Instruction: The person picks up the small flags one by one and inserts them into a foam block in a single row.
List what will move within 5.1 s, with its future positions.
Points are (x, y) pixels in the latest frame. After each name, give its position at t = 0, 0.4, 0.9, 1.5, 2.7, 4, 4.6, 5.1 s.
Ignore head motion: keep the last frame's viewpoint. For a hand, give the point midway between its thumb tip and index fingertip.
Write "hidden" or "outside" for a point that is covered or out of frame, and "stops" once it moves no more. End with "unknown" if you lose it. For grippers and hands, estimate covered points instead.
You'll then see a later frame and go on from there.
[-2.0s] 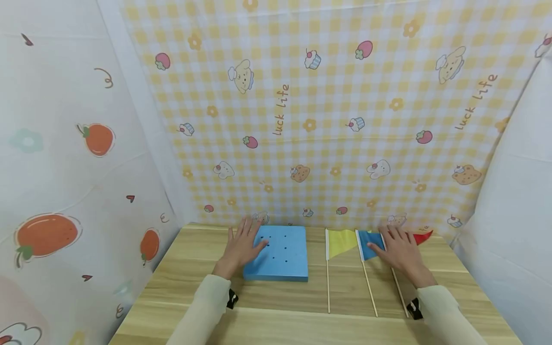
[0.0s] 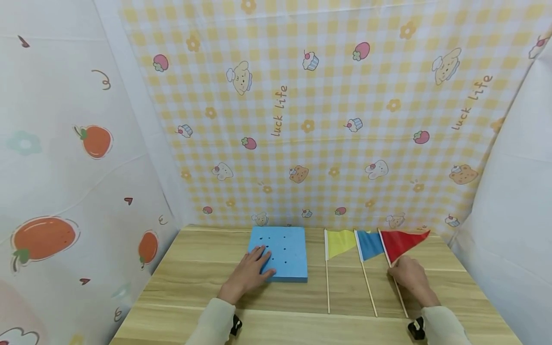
red triangular flag on a stick: (396, 242) (394, 237) (391, 223) (379, 205) (353, 179) (309, 169) (296, 170) (292, 172)
right hand: (395, 277) (392, 272) (384, 262) (373, 246) (335, 219) (297, 206) (288, 206) (284, 207)

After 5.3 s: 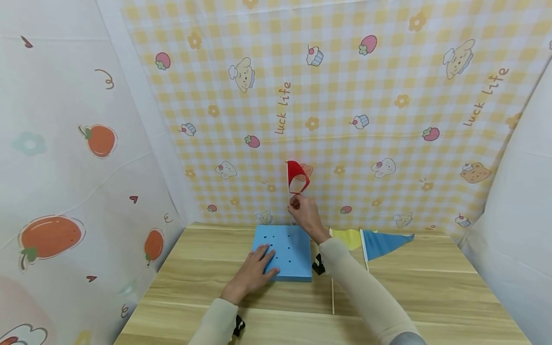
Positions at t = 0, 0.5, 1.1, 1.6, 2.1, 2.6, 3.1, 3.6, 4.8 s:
right hand: (286, 207) (283, 209) (284, 212) (283, 213) (289, 212) (314, 217) (348, 226) (365, 237) (367, 272)

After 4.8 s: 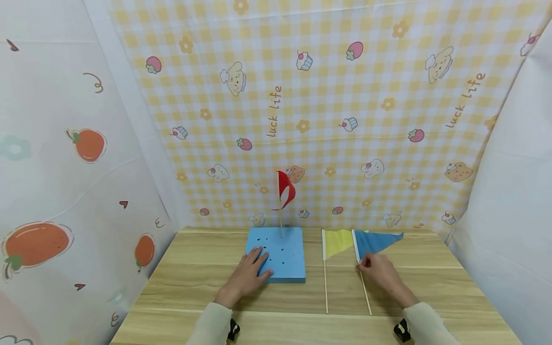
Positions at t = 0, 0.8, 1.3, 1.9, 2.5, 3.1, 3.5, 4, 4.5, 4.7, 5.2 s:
blue triangular flag on a stick: (370, 242) (371, 243) (371, 242) (371, 241) (369, 235) (364, 221) (357, 214) (353, 203) (340, 195) (332, 192) (318, 186)
right hand: (359, 270) (360, 277) (361, 278) (362, 277) (361, 269) (358, 260) (354, 253) (346, 245) (331, 236) (323, 233) (308, 229)

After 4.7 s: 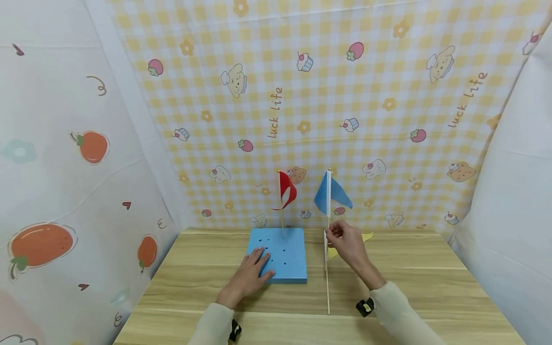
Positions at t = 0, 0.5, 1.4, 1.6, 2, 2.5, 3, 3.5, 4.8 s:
blue triangular flag on a stick: (330, 194) (316, 187) (298, 185) (295, 187) (290, 187) (286, 191) (281, 195) (285, 203) (286, 203)
right hand: (324, 234) (309, 230) (292, 225) (288, 224) (284, 222) (281, 222) (278, 223) (279, 228) (280, 233)

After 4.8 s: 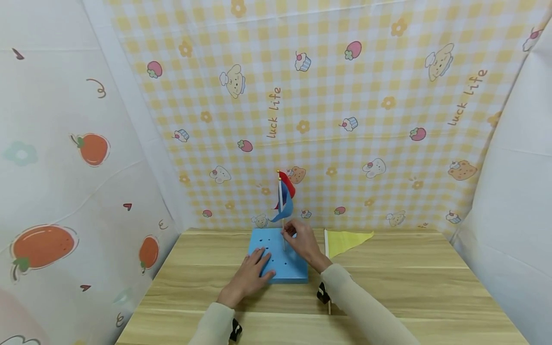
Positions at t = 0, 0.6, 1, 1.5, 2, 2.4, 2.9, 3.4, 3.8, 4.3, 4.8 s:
yellow triangular flag on a stick: (339, 242) (339, 242) (339, 242) (339, 242) (339, 242) (339, 242) (333, 244) (333, 244) (333, 244) (327, 238) (319, 229)
right hand: (280, 233) (299, 229) (318, 231) (336, 243) (336, 261) (331, 272) (328, 277) (333, 280) (335, 280) (334, 275) (332, 264)

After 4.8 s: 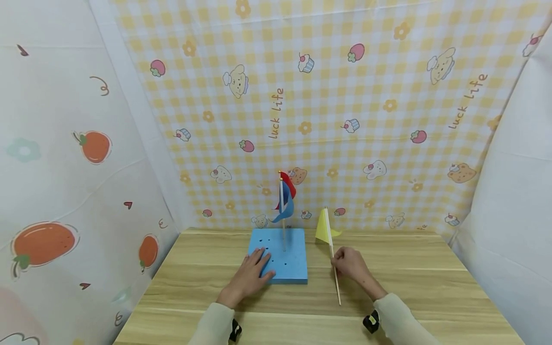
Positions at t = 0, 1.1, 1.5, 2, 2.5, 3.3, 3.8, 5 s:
yellow triangular flag on a stick: (326, 228) (329, 199) (326, 190) (316, 189) (305, 189) (292, 196) (288, 203) (288, 207)
right hand: (332, 265) (322, 244) (314, 239) (304, 234) (294, 233) (282, 236) (280, 241) (279, 245)

